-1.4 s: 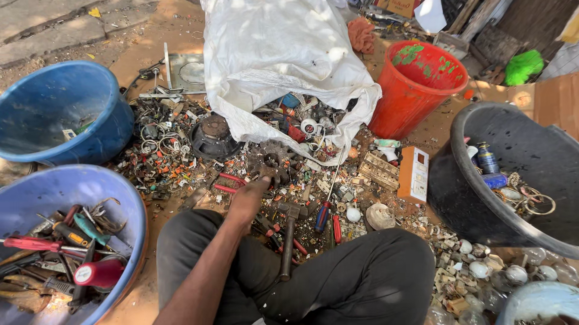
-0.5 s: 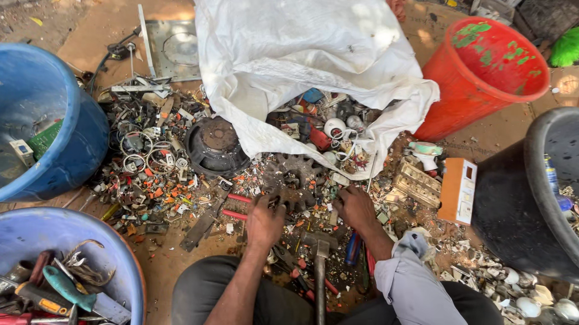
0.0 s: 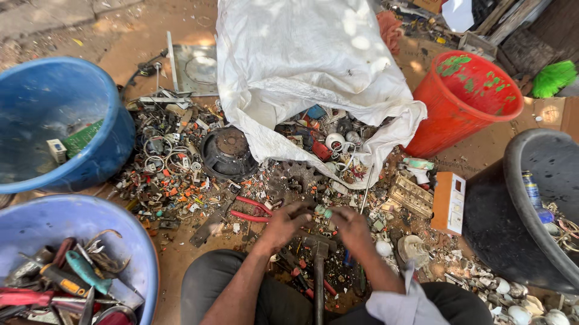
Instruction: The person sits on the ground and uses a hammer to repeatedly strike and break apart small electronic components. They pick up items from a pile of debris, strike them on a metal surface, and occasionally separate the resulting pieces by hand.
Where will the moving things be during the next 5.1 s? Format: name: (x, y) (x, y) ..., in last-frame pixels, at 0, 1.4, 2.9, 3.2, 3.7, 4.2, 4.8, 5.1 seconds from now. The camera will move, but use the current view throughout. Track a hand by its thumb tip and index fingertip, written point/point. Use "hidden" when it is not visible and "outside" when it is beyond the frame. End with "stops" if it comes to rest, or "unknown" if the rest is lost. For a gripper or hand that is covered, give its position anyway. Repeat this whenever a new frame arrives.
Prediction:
metal-headed hammer: (319, 271) (319, 271) (322, 261) (326, 241) (314, 211) stops
small green electronic component: (323, 212) (316, 239) (287, 191) stops
left hand: (310, 217)/(312, 207) (315, 235)/(313, 230) (286, 195)/(290, 189) (284, 196)/(284, 188) (280, 199)/(283, 190) (279, 197)/(281, 191) (279, 198)/(284, 193) (289, 203)/(292, 193)
right hand: (334, 220)/(330, 215) (315, 243)/(318, 238) (314, 261)/(308, 265) (317, 252)/(321, 246) (316, 233)/(324, 211) (318, 227)/(329, 207) (317, 231)/(327, 211) (316, 232)/(328, 212)

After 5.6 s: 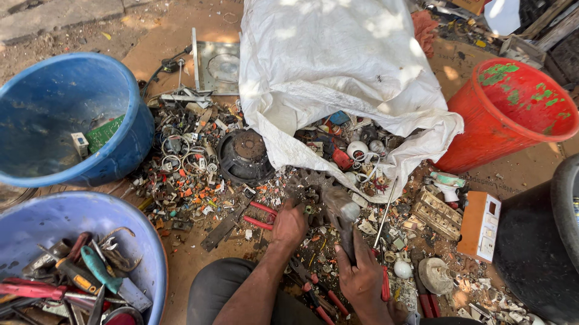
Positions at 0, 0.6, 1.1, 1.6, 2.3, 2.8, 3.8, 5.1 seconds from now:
metal-headed hammer: (346, 231) (353, 231) (341, 270) (330, 283) stops
small green electronic component: hidden hidden (305, 213) (333, 259) (350, 293) (344, 284) (344, 285) (337, 276)
left hand: (302, 214)/(303, 207) (298, 211)/(303, 202) (306, 208)/(308, 208) (331, 256)/(329, 251) (351, 303)/(356, 290) (343, 289)/(342, 280) (338, 290)/(343, 277) (329, 269)/(341, 268)
right hand: (339, 248)/(356, 228) (342, 243)/(361, 223) (332, 284)/(336, 281) (341, 275)/(338, 270) (351, 291)/(344, 292) (350, 290)/(346, 293) (345, 285)/(341, 284) (360, 274)/(343, 275)

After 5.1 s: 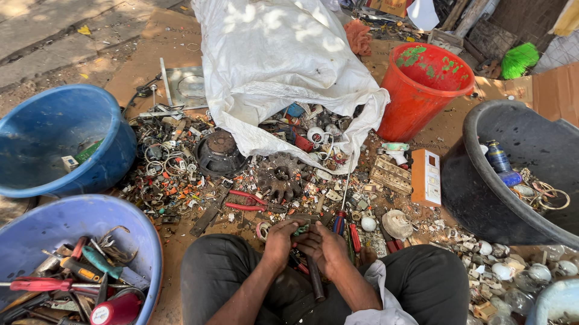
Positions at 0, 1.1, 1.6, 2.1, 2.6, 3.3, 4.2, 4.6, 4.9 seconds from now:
metal-headed hammer: (313, 262) (313, 262) (313, 262) (313, 262) (313, 262) (305, 254) (302, 209) (310, 206) (306, 202)
small dark gray electronic component: hidden hidden (340, 180) (292, 207) (294, 207) (275, 188) (266, 188) stops
left hand: (293, 224)/(304, 223) (279, 210)/(270, 199) (287, 206)/(285, 200) (289, 210)/(293, 204) (290, 215)/(291, 203) (272, 197)/(269, 193) (260, 193)/(262, 187) stops
right hand: (319, 224)/(307, 229) (353, 189)/(352, 180) (339, 186)/(339, 178) (298, 224)/(297, 204) (298, 219)/(299, 207) (299, 237)/(305, 232) (286, 205)/(294, 189) (290, 201)/(300, 187) (290, 203)/(297, 191)

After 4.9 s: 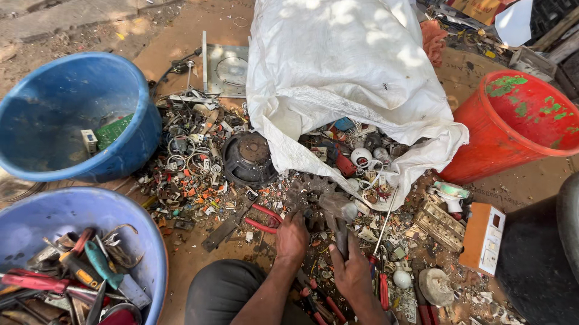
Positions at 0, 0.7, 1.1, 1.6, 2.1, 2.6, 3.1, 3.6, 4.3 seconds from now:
metal-headed hammer: (341, 231) (343, 246) (339, 253) (326, 291) (325, 292) (326, 292) (325, 291) (323, 294) (323, 237)
small dark gray electronic component: (306, 212) (296, 215) (291, 212) (277, 215) (307, 215) (301, 213) (306, 212) (290, 213) (269, 202)
left hand: (297, 222)/(300, 209) (294, 214)/(295, 208) (292, 213)/(291, 208) (281, 215)/(277, 208) (304, 217)/(305, 211) (301, 214)/(298, 208) (311, 217)/(308, 213) (283, 203)/(294, 203) (263, 190)/(266, 187)
right hand: (330, 246)/(339, 229) (332, 255)/(335, 247) (331, 261)/(332, 254) (318, 296)/(319, 298) (316, 299)/(316, 300) (316, 297)/(312, 297) (316, 298)/(311, 290) (325, 281)/(313, 287) (325, 242)/(331, 225)

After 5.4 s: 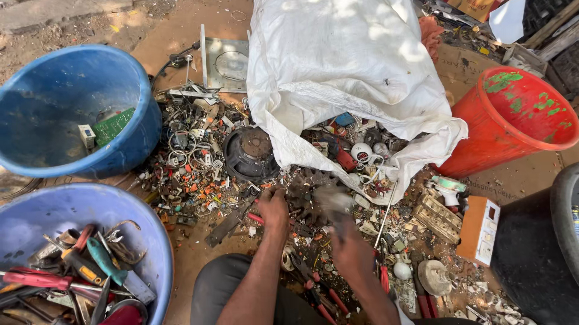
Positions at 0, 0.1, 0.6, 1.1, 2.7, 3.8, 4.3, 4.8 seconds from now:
metal-headed hammer: (338, 221) (334, 224) (332, 281) (332, 291) stops
small dark gray electronic component: (282, 193) (286, 195) (307, 207) (341, 253) hidden hidden hidden hidden
left hand: (280, 194)/(281, 190) (281, 192)/(282, 189) (304, 208)/(309, 206) (336, 252)/(338, 252) (323, 284)/(352, 284) (281, 224)/(287, 225) (273, 219)/(274, 215) (277, 219)/(278, 216)
right hand: (335, 228)/(344, 210) (332, 234)/(340, 219) (327, 282)/(326, 284) (352, 263)/(350, 253) (392, 296)/(355, 298) unknown

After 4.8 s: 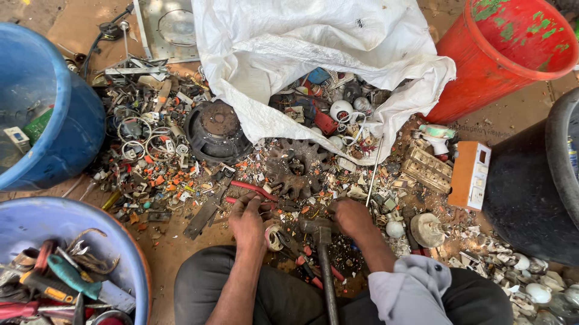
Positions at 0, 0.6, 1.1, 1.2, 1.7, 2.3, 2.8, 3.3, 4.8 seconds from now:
metal-headed hammer: (324, 260) (324, 260) (324, 260) (324, 260) (327, 256) (324, 251) (325, 250) (337, 221) (334, 213)
white plastic switch piece: (357, 192) (357, 192) (346, 188) (323, 205) (218, 173) (285, 197) (287, 177) (295, 176) (306, 183)
left hand: (257, 198)/(258, 194) (291, 213)/(299, 224) (293, 210)/(299, 210) (305, 214)/(308, 213) (230, 189)/(231, 184) (274, 202)/(282, 198) (283, 187)/(274, 171) (291, 189)/(284, 175) (300, 194)/(297, 188)
right hand: (341, 215)/(331, 211) (341, 215)/(339, 205) (355, 198)/(352, 191) (341, 210)/(337, 201) (332, 245)/(333, 235) (318, 256)/(330, 241) (317, 254)/(308, 259) (333, 241)/(334, 225) (329, 225)/(338, 211)

